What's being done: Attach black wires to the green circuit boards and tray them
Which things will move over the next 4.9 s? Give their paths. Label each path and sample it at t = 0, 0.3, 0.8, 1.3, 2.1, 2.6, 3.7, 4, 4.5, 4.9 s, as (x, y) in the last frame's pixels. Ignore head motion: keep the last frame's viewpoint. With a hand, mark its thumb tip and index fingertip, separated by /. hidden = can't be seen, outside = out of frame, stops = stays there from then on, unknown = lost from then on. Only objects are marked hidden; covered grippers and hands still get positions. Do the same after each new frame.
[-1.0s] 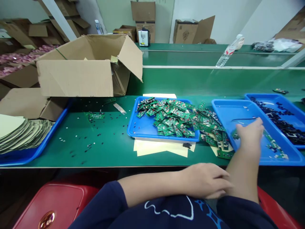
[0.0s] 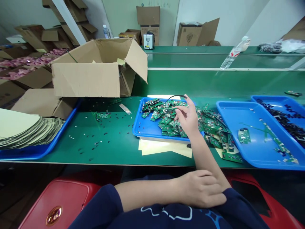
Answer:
green circuit board: (172, 109) (183, 130) (169, 140) (158, 132) (158, 138) (161, 142) (164, 143) (163, 145) (170, 139) (168, 136)
thin black strip: (175, 96) (185, 119) (166, 131) (170, 149) (181, 150) (182, 140) (172, 151) (180, 151) (185, 129) (179, 126)
left hand: (218, 200)/(218, 200) (174, 159)/(179, 158) (175, 151)/(177, 149) (169, 134)/(166, 135) (167, 138)/(167, 139) (166, 136)/(171, 130) (166, 134)/(170, 144) (164, 135)/(170, 145) (168, 143)/(173, 143) (167, 142)/(175, 127)
right hand: (178, 111)/(184, 95) (189, 125)/(191, 106) (178, 140)/(174, 123) (179, 138)/(167, 132) (175, 136)/(174, 134) (176, 136)/(175, 137) (171, 138)/(175, 126) (174, 135)/(170, 135) (183, 131)/(191, 110) (174, 139)/(173, 135)

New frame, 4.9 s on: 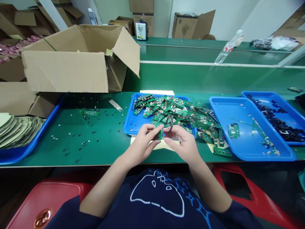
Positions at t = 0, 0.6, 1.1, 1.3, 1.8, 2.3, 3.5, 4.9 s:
thin black strip: (171, 124) (173, 146) (176, 148) (175, 147) (162, 138) (162, 137) (174, 152) (170, 134)
left hand: (158, 141)/(166, 126) (153, 134)/(161, 125) (158, 139)/(161, 130) (157, 138)/(159, 131) (149, 133)/(155, 132) (152, 136)/(158, 137) (160, 142)/(162, 128) (158, 143)/(165, 134)
right hand: (165, 138)/(164, 134) (169, 134)/(162, 138) (161, 139)/(164, 148) (160, 138)/(163, 145) (162, 140)/(160, 131) (161, 142)/(163, 145) (161, 138)/(162, 136) (169, 143)/(167, 145)

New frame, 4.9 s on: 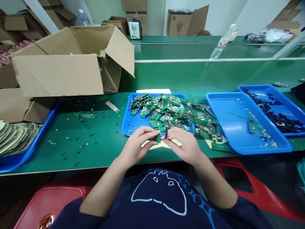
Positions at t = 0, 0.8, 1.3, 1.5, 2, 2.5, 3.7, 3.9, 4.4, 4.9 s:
green circuit board: (158, 137) (158, 136) (159, 138) (154, 142) (170, 144) (227, 123) (222, 121) stops
green circuit board: hidden hidden hidden hidden hidden hidden (149, 128) (150, 131) (151, 136) (153, 146)
thin black strip: (166, 132) (175, 150) (172, 156) (161, 135) (206, 120) (240, 109) (155, 140) (153, 144) (158, 146) (164, 148)
left hand: (155, 142)/(161, 133) (155, 141)/(161, 131) (159, 144)/(164, 137) (158, 141)/(161, 135) (169, 142)/(171, 137) (153, 119)/(154, 118) (155, 129)/(151, 127) (159, 133)/(156, 136) (162, 137)/(160, 136) (158, 137)/(163, 141)
right hand: (166, 142)/(163, 144) (161, 140)/(162, 147) (161, 143)/(167, 147) (165, 136)/(167, 138) (176, 133)/(180, 118) (233, 121)/(248, 108) (164, 131)/(160, 127) (162, 132)/(157, 127) (162, 133)/(163, 135) (162, 139)/(163, 142)

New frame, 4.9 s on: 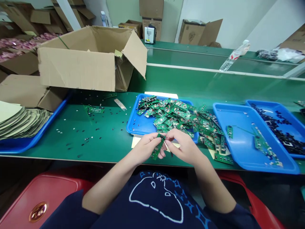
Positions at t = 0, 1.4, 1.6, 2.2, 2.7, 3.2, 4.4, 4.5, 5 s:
green circuit board: (158, 147) (160, 149) (162, 134) (161, 137) (163, 136) (163, 137) (161, 136) (158, 136) (159, 134)
thin black strip: (169, 150) (169, 141) (185, 128) (172, 134) (172, 148) hidden hidden hidden hidden
left hand: (164, 139)/(169, 143) (167, 139)/(169, 151) (164, 139)/(166, 133) (164, 141)/(163, 133) (163, 141)/(164, 134) (164, 143)/(163, 134) (161, 143)/(163, 135) (159, 142)/(162, 133) (159, 139)/(162, 130)
right hand: (168, 142)/(168, 144) (171, 135)/(168, 130) (180, 131)/(186, 115) (170, 143)/(166, 143) (168, 142)/(169, 148) (164, 138)/(166, 139) (175, 132)/(182, 121) (176, 132)/(178, 122) (168, 142)/(165, 141)

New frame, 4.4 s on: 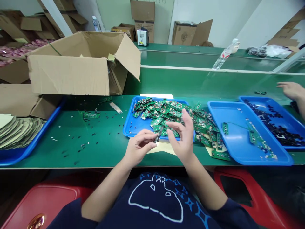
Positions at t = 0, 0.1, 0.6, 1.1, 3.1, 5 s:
green circuit board: (156, 138) (153, 138) (154, 136) (158, 138) (234, 144) (234, 144)
left hand: (157, 145)/(159, 137) (156, 144)/(158, 135) (156, 140)/(157, 132) (157, 141)/(160, 134) (169, 154)/(172, 149) (5, 136)/(9, 139)
right hand: (171, 133)/(176, 122) (171, 133)/(173, 123) (164, 143)/(161, 142) (161, 142)/(163, 148) (217, 143)/(218, 140) unknown

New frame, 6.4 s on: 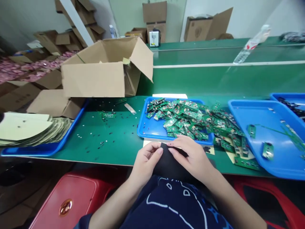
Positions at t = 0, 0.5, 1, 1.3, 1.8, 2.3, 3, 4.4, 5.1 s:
green circuit board: hidden hidden hidden hidden hidden (153, 117) (172, 138) (175, 146) (173, 142)
black sheet with yellow backing: (173, 165) (182, 175) (171, 164) (155, 149) (161, 147) stops
thin black strip: hidden hidden (204, 139) (264, 146) (215, 135) (209, 136) (190, 131) (183, 139) hidden
left hand: (164, 150)/(164, 151) (166, 154)/(169, 157) (145, 148)/(145, 148) (135, 142)/(134, 140) (156, 117)/(153, 113) (152, 122)/(148, 123) (166, 146)/(162, 130) (177, 139)/(183, 144) (172, 136)/(174, 148)
right hand: (172, 149)/(167, 148) (170, 150)/(169, 154) (225, 135)/(223, 135) (281, 140)/(284, 142) (218, 135)/(210, 135) (202, 138)/(206, 137) (182, 141)/(188, 127) (179, 139)/(177, 142) (181, 140)/(177, 128)

